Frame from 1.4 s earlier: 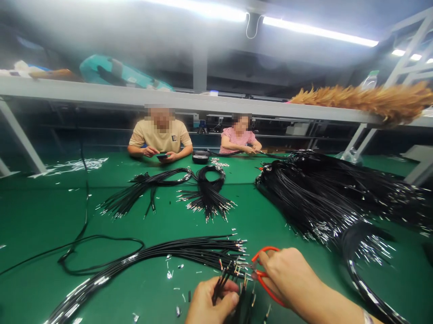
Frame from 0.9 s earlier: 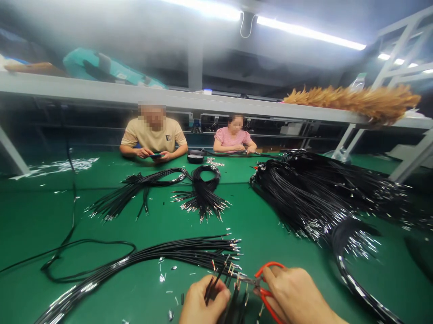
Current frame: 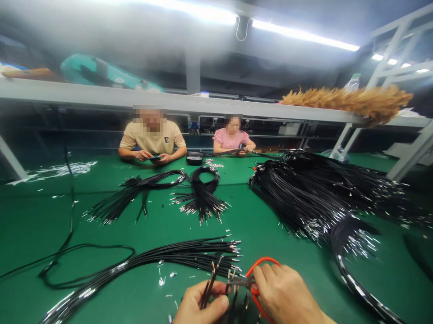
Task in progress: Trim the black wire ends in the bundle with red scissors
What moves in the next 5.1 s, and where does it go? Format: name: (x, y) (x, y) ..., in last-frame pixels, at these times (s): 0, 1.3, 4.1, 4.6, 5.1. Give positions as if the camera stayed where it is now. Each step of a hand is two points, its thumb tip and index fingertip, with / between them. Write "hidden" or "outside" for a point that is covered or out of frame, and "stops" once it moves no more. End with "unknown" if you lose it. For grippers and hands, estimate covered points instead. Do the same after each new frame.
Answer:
red-handled scissors: (253, 284) (244, 277) (224, 253) (222, 279) (221, 284)
bundle of black wires: (227, 304) (222, 303) (202, 281) (198, 283) (194, 286)
left hand: (229, 298)/(228, 293) (223, 291)/(217, 289) unknown
right hand: (259, 277)/(259, 284) (256, 280)/(253, 287) (207, 255)/(210, 267) (209, 289)/(231, 291) (214, 292)/(236, 296)

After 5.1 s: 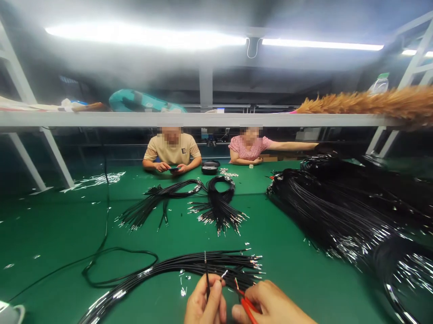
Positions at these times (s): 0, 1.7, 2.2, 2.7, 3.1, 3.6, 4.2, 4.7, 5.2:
red-handled scissors: (245, 302) (224, 304) (244, 278) (238, 285) (260, 307) (254, 317) (254, 312) (260, 271) (254, 303)
bundle of black wires: (218, 300) (213, 300) (227, 305) (230, 313) (229, 314) (232, 318) (231, 320) outside outside
left hand: (225, 280)/(226, 284) (227, 295)/(226, 306) unknown
right hand: (238, 310)/(262, 318) (246, 297)/(240, 300) (251, 301)/(246, 316) (246, 298)/(257, 303) (242, 313)/outside outside outside (257, 294)/(263, 311) outside

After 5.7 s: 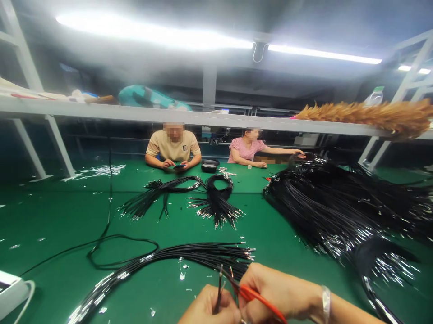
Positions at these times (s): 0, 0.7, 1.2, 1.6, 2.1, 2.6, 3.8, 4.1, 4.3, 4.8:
red-handled scissors: (245, 291) (248, 284) (265, 275) (244, 270) (243, 268) (229, 285) (243, 281) (249, 284) (253, 289) (254, 280)
bundle of black wires: (229, 308) (234, 315) (235, 303) (227, 296) (227, 296) (219, 300) (224, 302) (228, 301) (230, 302) (232, 304)
left hand: (240, 312)/(231, 321) (241, 304)/(235, 316) (230, 275)/(230, 283) (228, 275)/(225, 283) (226, 273)/(221, 282) (220, 269)/(216, 282) (225, 274)/(222, 278) (225, 273)/(223, 280) (227, 275)/(224, 282) (230, 275)/(225, 283)
right hand: (257, 319)/outside (250, 315)/outside (249, 266)/(251, 290) (230, 272)/(224, 276) (229, 273)/(226, 289) (227, 300)/(227, 302) (224, 281)/(227, 290) (234, 277)/(239, 296) (251, 292)/(260, 298) (270, 281)/(267, 290)

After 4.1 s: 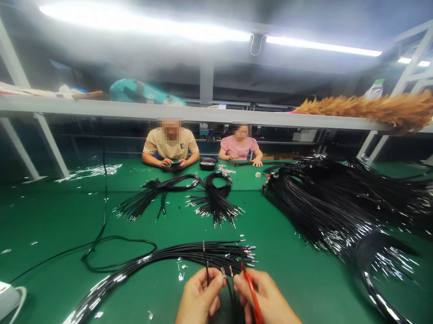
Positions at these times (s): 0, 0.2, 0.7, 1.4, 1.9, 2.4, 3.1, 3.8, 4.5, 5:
red-handled scissors: (249, 284) (254, 289) (254, 280) (250, 265) (259, 253) (255, 262) (258, 258) (245, 245) (259, 265) (265, 261)
bundle of black wires: (227, 302) (230, 304) (232, 306) (234, 308) (237, 309) (240, 313) (236, 312) (242, 295) (244, 294) (248, 291)
left hand: (224, 274)/(223, 281) (226, 276)/(224, 283) (229, 276)/(225, 284) (229, 278)/(227, 288) (228, 275)/(226, 284) (235, 284)/(232, 291) (229, 278)/(226, 286) (237, 285)/(237, 294) (231, 263)/(235, 282) (241, 265)/(238, 279)
right hand: (234, 277)/(239, 296) (251, 292)/(261, 298) (271, 281)/(267, 290) (263, 287)/(265, 295) (276, 282)/(269, 301) (275, 288)/(277, 309) (274, 287)/(273, 305) (231, 244)/(232, 255) (244, 261)/(241, 272) (250, 254)/(250, 267)

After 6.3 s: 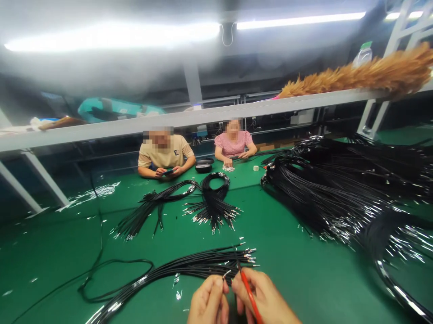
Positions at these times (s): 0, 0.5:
red-handled scissors: (246, 284) (249, 304)
right hand: (229, 280)/(235, 294) (239, 311)/(262, 322)

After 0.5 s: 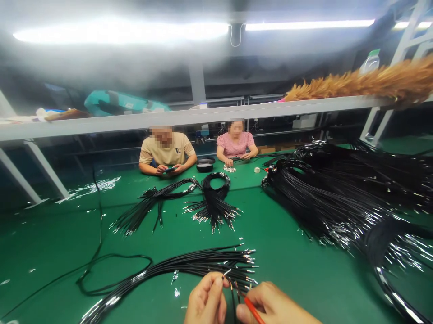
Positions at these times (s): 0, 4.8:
red-handled scissors: (249, 304) (235, 280)
right hand: (239, 310)/(262, 323) (237, 292)/(245, 298)

